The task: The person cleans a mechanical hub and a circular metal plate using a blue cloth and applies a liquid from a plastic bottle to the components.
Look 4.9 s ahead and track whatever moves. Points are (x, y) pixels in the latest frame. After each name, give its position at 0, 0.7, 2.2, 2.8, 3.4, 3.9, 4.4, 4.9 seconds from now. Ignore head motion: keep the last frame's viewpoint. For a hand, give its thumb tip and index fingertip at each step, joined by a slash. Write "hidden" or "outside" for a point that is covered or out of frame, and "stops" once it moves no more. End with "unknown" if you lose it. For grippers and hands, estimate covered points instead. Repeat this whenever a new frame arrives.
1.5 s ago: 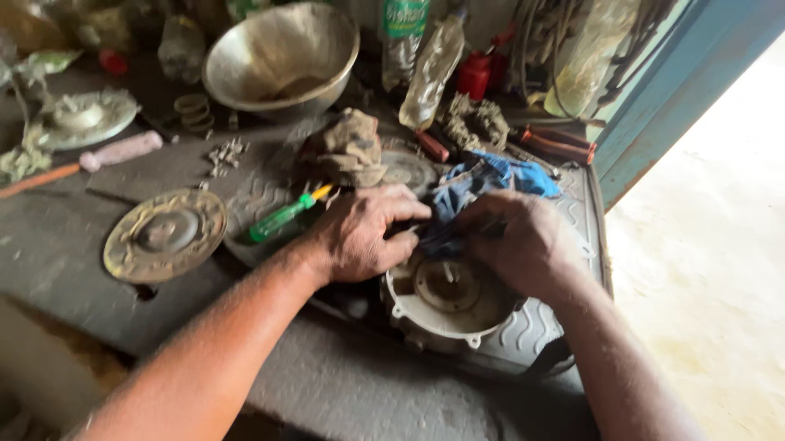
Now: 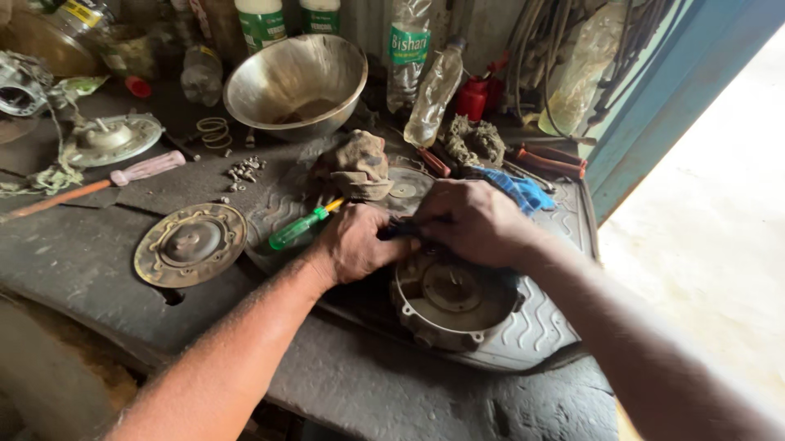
small blue cloth: (407, 229) (433, 233) (458, 275) (461, 243) (465, 271) (469, 269) (560, 239) (495, 191)
green and yellow screwdriver: (304, 224) (304, 224) (304, 224) (304, 224) (304, 224) (304, 224) (304, 224) (332, 205)
left hand: (418, 244)/(418, 226) (416, 246)/(410, 235) (419, 244)/(409, 240) (418, 243)/(409, 238) (417, 237)/(406, 237) (417, 237)/(407, 235) (423, 238)/(409, 237) (367, 186)/(360, 188)
right hand: (428, 228)/(421, 218) (471, 231)/(443, 214) (422, 340)/(429, 322) (492, 269)/(482, 249) (448, 375)/(434, 297) (423, 388)/(430, 283) (606, 256)/(593, 238) (517, 166)/(524, 149)

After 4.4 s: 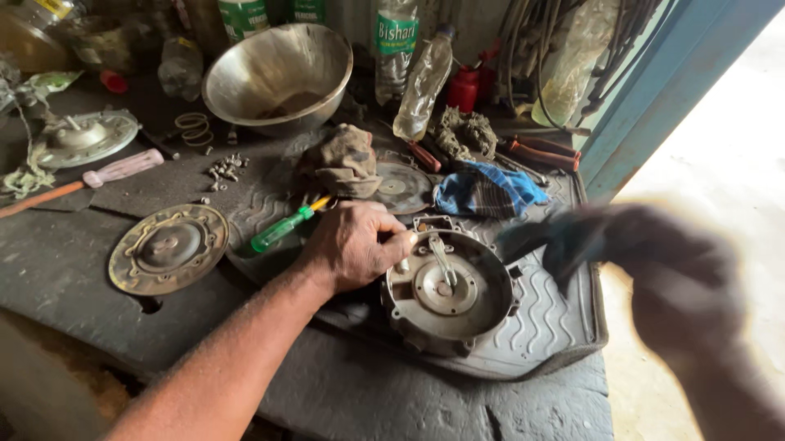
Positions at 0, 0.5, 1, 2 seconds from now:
small blue cloth: (558, 239) (490, 187) (491, 182) (460, 186)
green and yellow screwdriver: (288, 225) (319, 204) (278, 204) (394, 183)
left hand: (415, 238)/(401, 237) (356, 185)/(349, 187) (292, 208)/(278, 197) (410, 168)/(408, 184)
right hand: (607, 257)/(593, 239) (512, 160)/(520, 142) (520, 164)/(533, 149) (463, 188)/(452, 154)

